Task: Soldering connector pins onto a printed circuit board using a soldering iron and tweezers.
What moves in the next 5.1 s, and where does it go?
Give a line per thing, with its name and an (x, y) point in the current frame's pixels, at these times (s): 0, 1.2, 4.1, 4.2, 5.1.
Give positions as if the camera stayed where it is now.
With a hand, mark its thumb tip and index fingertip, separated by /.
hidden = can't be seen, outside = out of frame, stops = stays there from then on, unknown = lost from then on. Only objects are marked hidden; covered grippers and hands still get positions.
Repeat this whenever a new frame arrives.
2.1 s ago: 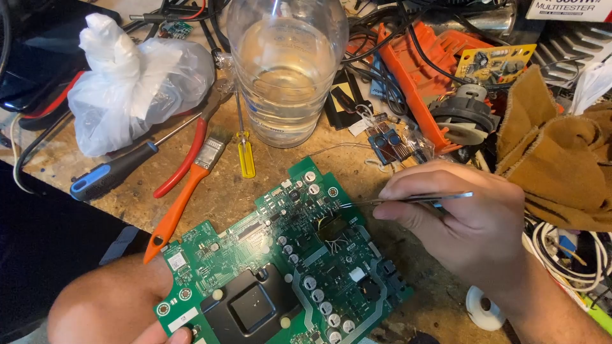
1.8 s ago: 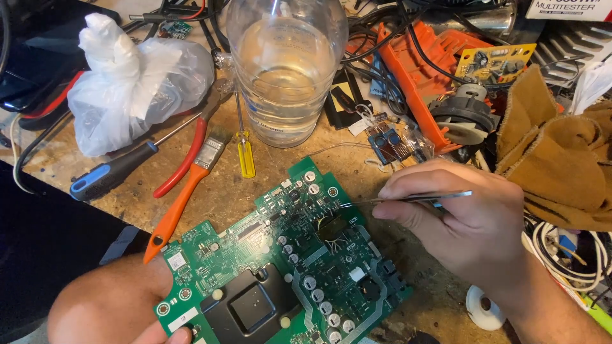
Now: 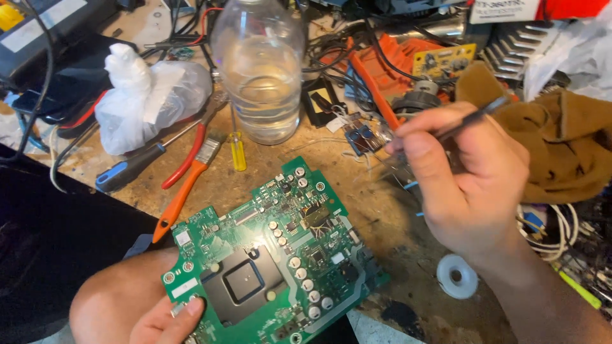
green printed circuit board: (271, 260) (272, 262) (272, 233) stops
metal tweezers: (447, 132) (451, 136) hidden (509, 179) (452, 237)
left hand: (201, 301)/(211, 280) (176, 319)/(198, 319) unknown

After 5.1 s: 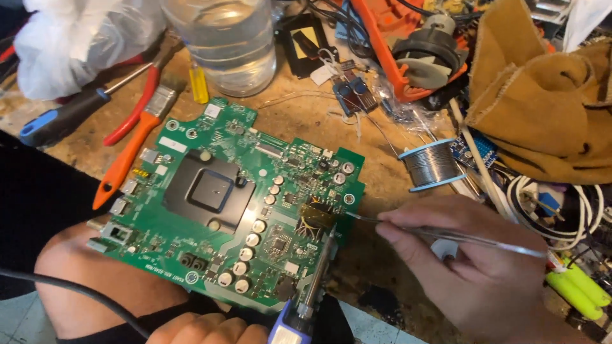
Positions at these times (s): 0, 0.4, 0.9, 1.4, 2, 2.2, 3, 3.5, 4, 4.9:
green printed circuit board: (234, 210) (234, 210) (236, 210) (264, 223) (293, 212) (293, 208) (289, 213) (292, 201) stops
metal tweezers: (447, 235) (460, 225) (388, 164) (385, 218) (405, 264) (391, 283) (367, 337) (433, 323) outside (358, 289)
blue-handled soldering iron: hidden hidden (258, 331) outside outside (150, 329) (119, 284) (101, 296) outside outside
right hand: (383, 228)/(395, 215) (392, 215)/(406, 201) (376, 187)/(390, 195) (387, 243)/(413, 235) (390, 288)/(427, 290) (376, 304)/(419, 314) outside (417, 338)/(407, 329) outside/(381, 307) (321, 301)/(315, 287)

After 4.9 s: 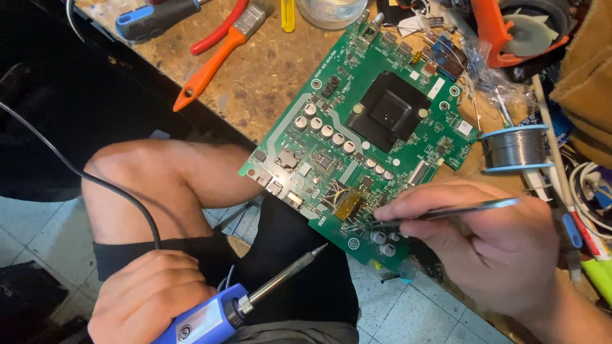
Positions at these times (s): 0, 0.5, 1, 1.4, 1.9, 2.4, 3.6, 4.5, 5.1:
metal tweezers: (442, 214) (433, 207) (435, 198) (435, 198) (435, 197) (435, 204) (433, 205) (416, 204) (410, 202)
blue-handled soldering iron: (232, 308) (233, 308) (232, 310) (235, 307) (239, 299) (238, 302) (243, 298) (256, 289) (263, 272)
left hand: (191, 309)/(213, 293) (185, 324)/(209, 289) (186, 319)/(212, 293) (193, 315)/(215, 294) (218, 339)/(219, 289) (212, 340)/(217, 289) outside/(221, 286) (233, 328)/(232, 280) (238, 302)/(240, 268)
right hand: (401, 220)/(392, 210) (399, 217)/(392, 203) (398, 209)/(392, 200) (401, 209)/(394, 199) (402, 207)/(394, 198) (399, 213)/(393, 201) (400, 215)/(389, 207) (390, 214)/(378, 205) (387, 214)/(375, 205)

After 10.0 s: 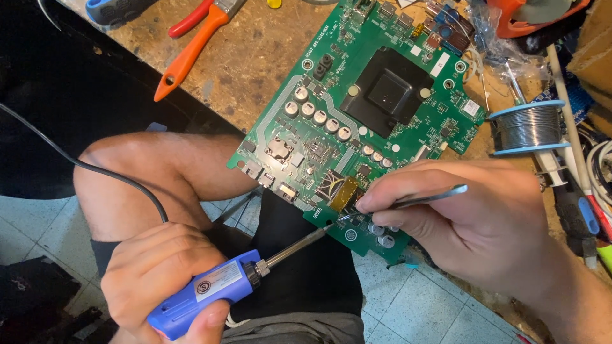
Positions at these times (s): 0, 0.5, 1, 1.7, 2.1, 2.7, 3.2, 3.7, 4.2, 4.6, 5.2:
metal tweezers: (407, 202) (405, 200) (406, 201) (405, 200) (405, 200) (404, 200) (405, 199) (407, 199) (424, 190) (415, 195) (414, 197)
blue-handled soldering iron: (251, 270) (243, 256) (223, 230) (241, 217) (241, 214) (244, 205) (243, 205) (193, 217) stops
left hand: (224, 304)/(227, 268) (213, 268)/(219, 256) (190, 225)/(211, 231) (210, 202)/(218, 217) (208, 196)/(217, 215) (214, 178)/(211, 219) (213, 180)/(210, 218) (147, 198)/(183, 214) (143, 204)/(186, 216) (144, 203)/(186, 218) (147, 200)/(184, 232)
right hand: (380, 210)/(373, 202) (378, 209)/(371, 199) (381, 211)/(373, 201) (381, 212)/(372, 203) (379, 213)/(371, 202) (379, 212)/(371, 201) (381, 210)/(372, 202) (383, 211)/(371, 202) (394, 204)/(385, 192) (389, 207)/(377, 197) (387, 209)/(377, 197)

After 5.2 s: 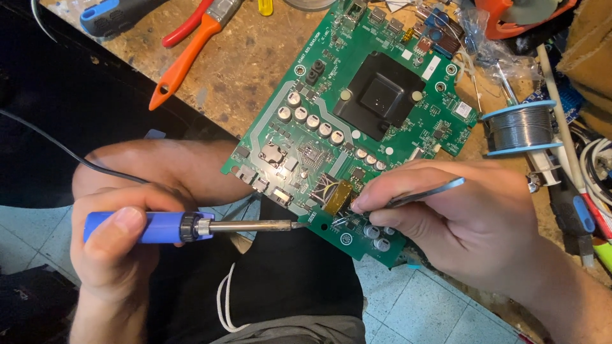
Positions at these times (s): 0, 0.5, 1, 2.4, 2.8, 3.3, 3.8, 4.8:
metal tweezers: (404, 200) (407, 200) (405, 200) (409, 201) (407, 203) (407, 205) (413, 246) (419, 243)
left hand: (140, 209)/(180, 239) (145, 210)/(180, 231) (141, 211)/(180, 231) (138, 215)/(182, 223) (136, 215)/(180, 226) (136, 217)/(180, 222) (130, 218)/(177, 226) (136, 216)/(181, 224)
right hand: (378, 212)/(369, 201) (379, 213)/(369, 199) (376, 212)/(368, 199) (375, 215)/(370, 200) (373, 221)/(367, 205) (370, 223)/(364, 205) (362, 248)/(362, 225) (369, 248)/(364, 224)

